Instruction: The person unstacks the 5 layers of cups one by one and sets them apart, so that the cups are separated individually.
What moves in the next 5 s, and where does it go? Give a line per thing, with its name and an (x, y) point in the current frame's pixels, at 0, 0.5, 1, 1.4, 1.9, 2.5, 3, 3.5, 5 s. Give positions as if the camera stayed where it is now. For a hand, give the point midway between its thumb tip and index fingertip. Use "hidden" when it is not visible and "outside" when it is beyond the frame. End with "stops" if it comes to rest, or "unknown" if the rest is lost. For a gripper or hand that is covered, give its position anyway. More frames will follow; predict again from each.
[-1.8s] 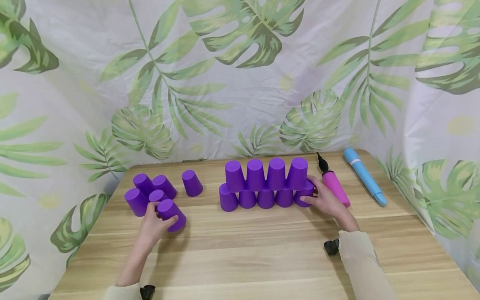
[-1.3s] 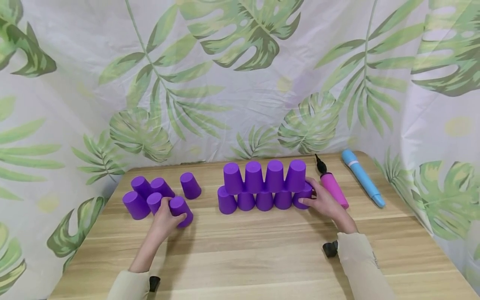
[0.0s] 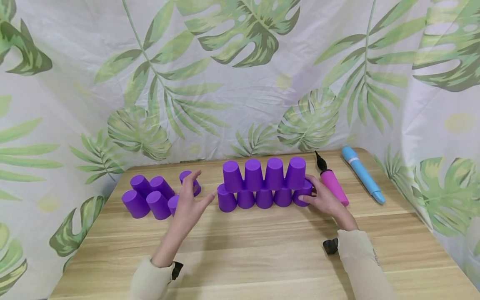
purple plastic cup: (233, 177) (233, 177) (232, 176) (227, 176) (192, 179) (114, 204) (117, 222) (132, 226) (140, 222)
left hand: (200, 180) (218, 170) (223, 170) (218, 171) (181, 175) (104, 198) (104, 217) (120, 219) (207, 177)

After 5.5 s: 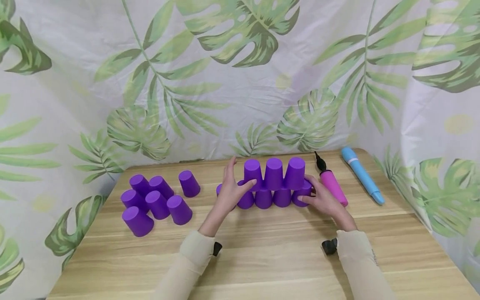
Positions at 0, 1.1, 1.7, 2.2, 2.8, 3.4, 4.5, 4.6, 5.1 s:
purple plastic cup: (253, 174) (228, 177) (134, 198) (90, 217) (116, 227) stops
left hand: (236, 167) (220, 173) (126, 195) (81, 213) (106, 221) (79, 212) (250, 166) (254, 163) (264, 165)

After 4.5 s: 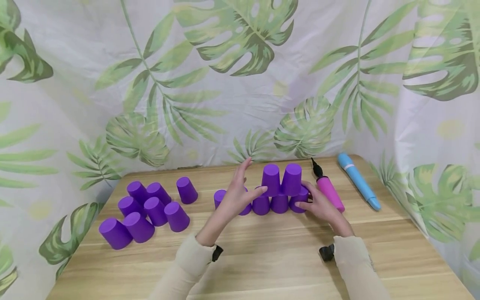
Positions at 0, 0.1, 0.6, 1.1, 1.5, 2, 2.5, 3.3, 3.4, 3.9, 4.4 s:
purple plastic cup: (271, 179) (271, 179) (271, 180) (268, 180) (251, 187) (204, 202) (158, 214) (154, 229) (156, 229) stops
left hand: (248, 171) (252, 169) (262, 171) (261, 173) (242, 180) (195, 198) (146, 210) (143, 222) (145, 222) (147, 221) (144, 216)

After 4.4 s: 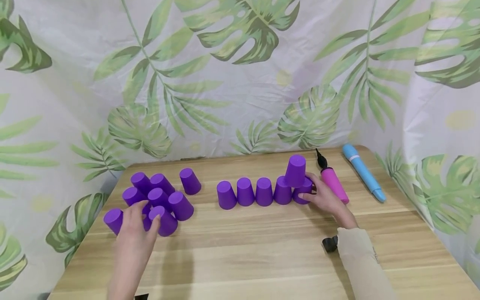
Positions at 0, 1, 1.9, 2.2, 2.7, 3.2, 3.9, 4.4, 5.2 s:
purple plastic cup: (295, 171) (295, 171) (292, 171) (281, 173) (233, 179) (145, 201) (120, 238) stops
left hand: (147, 208) (275, 163) (285, 165) (275, 169) (230, 176) (140, 197) (109, 231) (106, 232) (100, 224)

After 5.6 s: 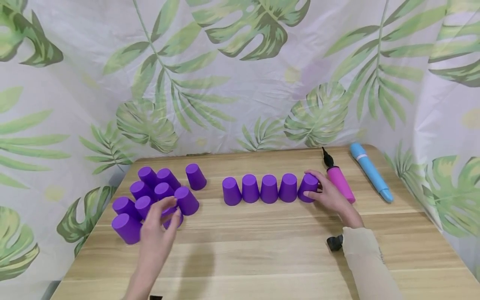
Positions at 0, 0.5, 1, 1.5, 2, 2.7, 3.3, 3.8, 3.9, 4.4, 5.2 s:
purple plastic cup: (232, 191) (232, 191) (232, 191) (232, 193) (215, 195) (129, 219) (137, 228) (149, 229) stops
left hand: (169, 206) (209, 192) (224, 181) (224, 188) (206, 188) (120, 210) (125, 220) (138, 221) (140, 221) (140, 222) (206, 197)

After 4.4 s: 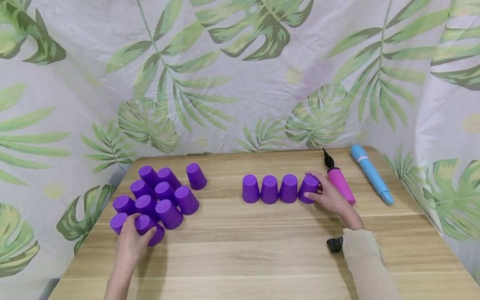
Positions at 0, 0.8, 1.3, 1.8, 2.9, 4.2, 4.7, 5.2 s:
purple plastic cup: (251, 188) (251, 188) (251, 188) (250, 190) (213, 191) (202, 188) stops
left hand: (140, 221) (207, 197) (239, 180) (243, 182) (202, 182) (218, 179) (255, 182) (261, 181)

